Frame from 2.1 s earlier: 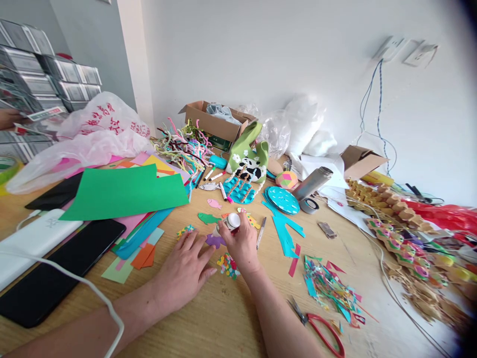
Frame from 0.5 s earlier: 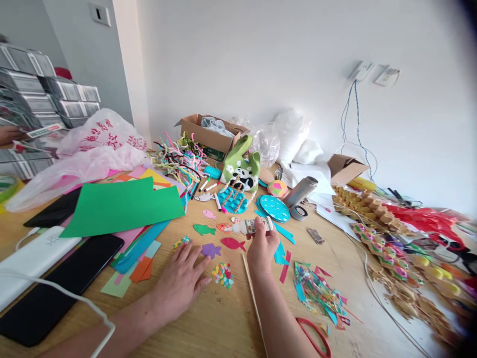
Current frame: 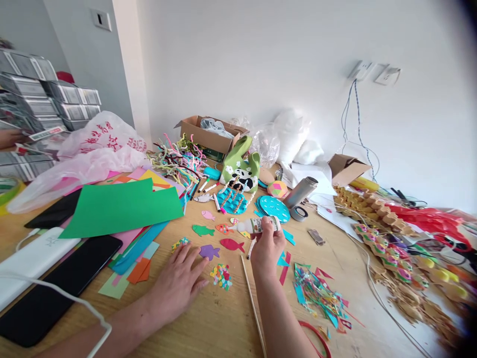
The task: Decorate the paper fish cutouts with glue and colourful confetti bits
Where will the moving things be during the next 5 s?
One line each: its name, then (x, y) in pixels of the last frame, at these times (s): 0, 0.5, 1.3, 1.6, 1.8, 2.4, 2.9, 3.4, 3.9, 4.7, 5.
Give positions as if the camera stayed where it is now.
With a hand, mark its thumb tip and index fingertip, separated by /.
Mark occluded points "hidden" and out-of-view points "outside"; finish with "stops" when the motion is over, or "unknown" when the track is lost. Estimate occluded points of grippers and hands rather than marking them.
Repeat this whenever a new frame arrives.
small white glue bottle: (261, 226) (259, 224) (241, 244) (239, 245) (237, 243) (232, 240) (230, 239) (227, 239) stops
right hand: (266, 217)/(263, 226) (263, 215)/(260, 224) (245, 236)/(244, 245) (239, 237)/(241, 248) (234, 237)/(238, 247) (226, 234)/(232, 245) (219, 234)/(228, 244) stops

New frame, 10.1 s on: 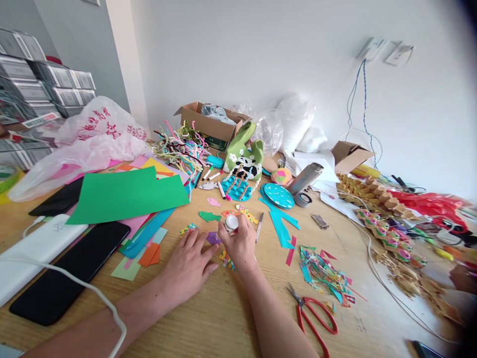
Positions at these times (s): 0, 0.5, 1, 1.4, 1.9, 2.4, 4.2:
small white glue bottle: (230, 224) (230, 224) (229, 224) (228, 224) (231, 224) (234, 223) (222, 245)
right hand: (223, 221)/(230, 228) (221, 221)/(229, 227) (221, 221)/(228, 228) (219, 222)/(227, 230) (224, 221)/(231, 228) (225, 219)/(234, 229) (242, 241)/(228, 240)

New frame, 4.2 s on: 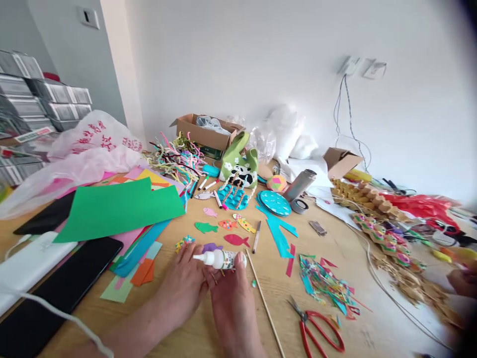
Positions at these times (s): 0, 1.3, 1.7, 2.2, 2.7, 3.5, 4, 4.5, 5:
small white glue bottle: (219, 260) (295, 315) (307, 314) (239, 289) (214, 273) (216, 282) stops
thin wooden stick: (264, 300) (264, 300) (264, 300) (264, 300) (264, 300) (284, 265) (280, 274) (251, 255) (286, 271)
right hand: (240, 254)/(226, 254) (313, 300)/(300, 305) (324, 311)/(313, 314) (242, 301)/(241, 293) (216, 297)/(220, 279) (296, 299)/(289, 301) (279, 280)/(276, 286) (257, 270)/(255, 276) (288, 276)/(287, 289)

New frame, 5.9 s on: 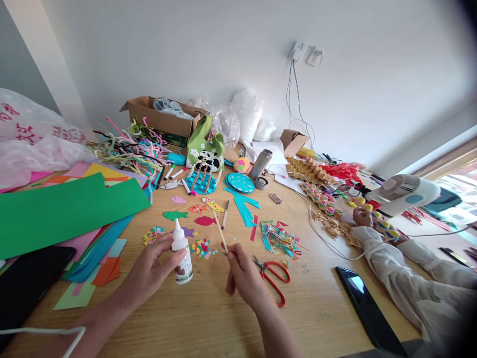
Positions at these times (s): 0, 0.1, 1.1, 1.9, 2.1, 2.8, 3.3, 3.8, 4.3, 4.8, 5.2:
small white glue bottle: (182, 257) (182, 256) (182, 258) (181, 257) (182, 257) (181, 257) (181, 256) (192, 272) (186, 260) (206, 205) (196, 216)
thin wooden stick: (223, 239) (235, 235) (221, 242) (214, 237) (226, 235) (214, 236) (228, 234) (241, 226) (248, 234) stops
left hand: (186, 249)/(185, 260) (186, 249)/(184, 260) (186, 250)/(185, 262) (185, 250)/(185, 260) (185, 250)/(184, 262) (185, 250)/(185, 260) (185, 249)/(185, 260) (196, 269)/(193, 273) (188, 248)/(191, 262) (182, 248)/(188, 237) (185, 255)/(185, 240)
right hand: (225, 250)/(225, 258) (233, 243)/(233, 250) (223, 254)/(224, 262) (219, 248)/(219, 254) (228, 243)/(228, 250) (221, 246)/(221, 253) (232, 243)/(229, 248) (248, 232)/(248, 232) (193, 267)/(179, 250) (199, 204)/(198, 210) (184, 216)/(190, 224)

